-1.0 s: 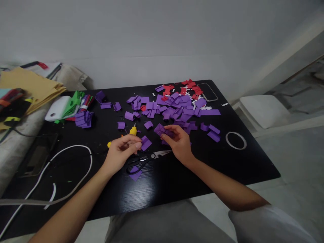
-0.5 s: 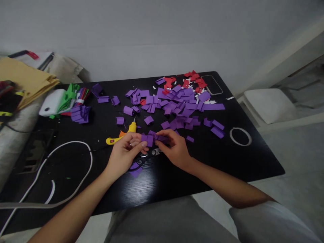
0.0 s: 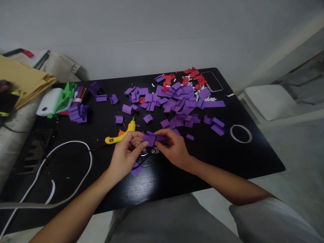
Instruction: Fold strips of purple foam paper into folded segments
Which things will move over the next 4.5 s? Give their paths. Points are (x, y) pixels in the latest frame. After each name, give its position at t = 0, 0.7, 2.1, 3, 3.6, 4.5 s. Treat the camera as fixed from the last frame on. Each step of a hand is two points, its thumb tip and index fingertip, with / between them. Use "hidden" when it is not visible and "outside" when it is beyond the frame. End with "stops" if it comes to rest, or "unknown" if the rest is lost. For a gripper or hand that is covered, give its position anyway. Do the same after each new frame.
small folded purple foam strip: (152, 138) (152, 139) (150, 145) (151, 149) (150, 152) (150, 154)
left hand: (148, 142)/(145, 137) (148, 142)/(143, 139) (149, 145)/(149, 141) (150, 147)/(147, 153) (149, 147)/(144, 154) (148, 146)/(144, 152)
right hand: (155, 142)/(153, 135) (155, 143)/(153, 135) (150, 145)/(153, 144) (150, 146)/(153, 146) (148, 149)/(152, 148) (148, 151)/(151, 151)

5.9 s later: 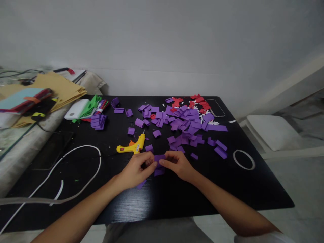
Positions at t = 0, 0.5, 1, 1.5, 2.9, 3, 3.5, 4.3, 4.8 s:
small folded purple foam strip: (159, 164) (158, 166) (158, 171) (158, 170) (156, 164) (157, 164) (157, 165) (158, 167) (159, 170)
left hand: (156, 162)/(150, 167) (157, 164)/(148, 171) (157, 169)/(147, 174) (157, 168)/(147, 173) (155, 160)/(151, 166) (156, 161)/(152, 166) (156, 162)/(149, 168) (157, 162)/(152, 168) (157, 166)/(152, 171)
right hand: (158, 162)/(165, 166) (157, 164)/(164, 169) (159, 161)/(159, 164) (174, 138)/(173, 143) (156, 164)/(161, 166) (157, 163)/(161, 165) (156, 163)/(162, 166) (157, 164)/(161, 167) (155, 168)/(162, 169)

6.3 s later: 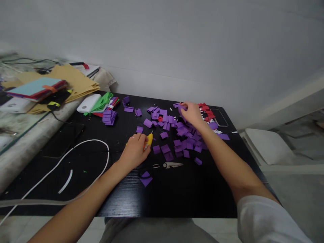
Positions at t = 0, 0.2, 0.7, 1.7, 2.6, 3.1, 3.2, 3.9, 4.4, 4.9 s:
long purple foam sheet: (183, 111) (189, 110) (213, 109) (168, 137) (161, 141) (158, 148) (158, 149) (152, 142) (154, 149) (158, 154)
left hand: (148, 145)/(148, 143) (147, 143)/(147, 141) (144, 136)/(145, 136) (175, 135)/(176, 137) (164, 115)/(172, 134) (166, 126)/(173, 139) (167, 127)/(174, 137) (172, 129)/(169, 128) (179, 136)/(168, 133) (172, 140)/(170, 134)
right hand: (182, 109)/(180, 106) (193, 101)/(192, 99) (229, 93)/(223, 91) (180, 111)/(181, 108) (174, 119)/(175, 114) (175, 121)/(176, 116) (175, 120)/(176, 115) (178, 114)/(176, 112) (176, 120)/(175, 119) (164, 139)/(162, 139)

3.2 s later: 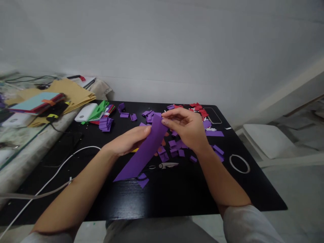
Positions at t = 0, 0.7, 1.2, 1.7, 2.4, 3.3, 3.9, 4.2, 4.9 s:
long purple foam sheet: (146, 149) (142, 143) (143, 149) (148, 153) (144, 150) (147, 139) (145, 140) (142, 145) (139, 148)
left hand: (152, 128)/(163, 137) (159, 129)/(158, 129) (165, 135)/(157, 133) (161, 140)/(160, 134) (167, 149)/(162, 128) (159, 141)/(156, 148) (157, 137)/(157, 133) (157, 129)/(155, 126) (152, 125)/(150, 127)
right hand: (161, 121)/(162, 116) (163, 115)/(161, 113) (160, 121)/(161, 120) (151, 139)/(151, 139) (155, 126)/(152, 127) (165, 118)/(166, 119) (160, 123)/(167, 116) (156, 128)/(162, 119) (157, 130)/(158, 123)

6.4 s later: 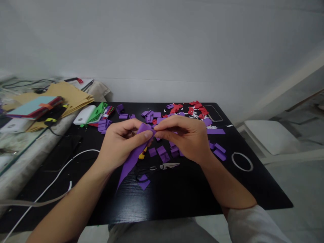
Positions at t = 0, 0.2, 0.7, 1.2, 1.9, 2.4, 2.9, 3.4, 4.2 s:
long purple foam sheet: (134, 154) (134, 154) (134, 154) (137, 153) (140, 150) (145, 108) (158, 154) (158, 157) (161, 157)
left hand: (153, 132)/(149, 136) (153, 133)/(150, 137) (154, 131)/(150, 134) (149, 125)/(149, 129) (157, 129)/(152, 135) (121, 108)/(119, 111) (155, 141)/(147, 146) (156, 138)/(149, 145) (155, 139)/(151, 146)
right hand: (155, 133)/(154, 131) (155, 133)/(154, 132) (152, 137)/(155, 133) (155, 131)/(158, 133) (158, 121)/(163, 123) (181, 108)/(185, 113) (150, 134)/(153, 121) (151, 134)/(155, 125) (151, 133)/(155, 125)

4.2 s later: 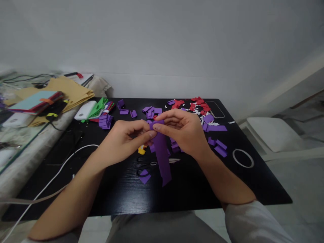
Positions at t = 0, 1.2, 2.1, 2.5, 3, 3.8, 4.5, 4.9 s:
long purple foam sheet: (161, 153) (166, 161) (165, 156) (161, 152) (162, 149) (159, 146) (157, 183) (160, 191)
left hand: (156, 134)/(152, 141) (150, 135)/(157, 131) (151, 129)/(148, 135) (148, 127)/(148, 132) (143, 121)/(142, 127) (141, 124)/(140, 128) (137, 176)/(133, 182) (138, 185)/(137, 189)
right hand: (151, 128)/(156, 120) (151, 135)/(153, 124) (150, 132)/(153, 123) (152, 129)/(153, 117) (149, 127)/(153, 131) (153, 142)/(155, 148) (176, 179)/(181, 186) (185, 172)/(188, 179)

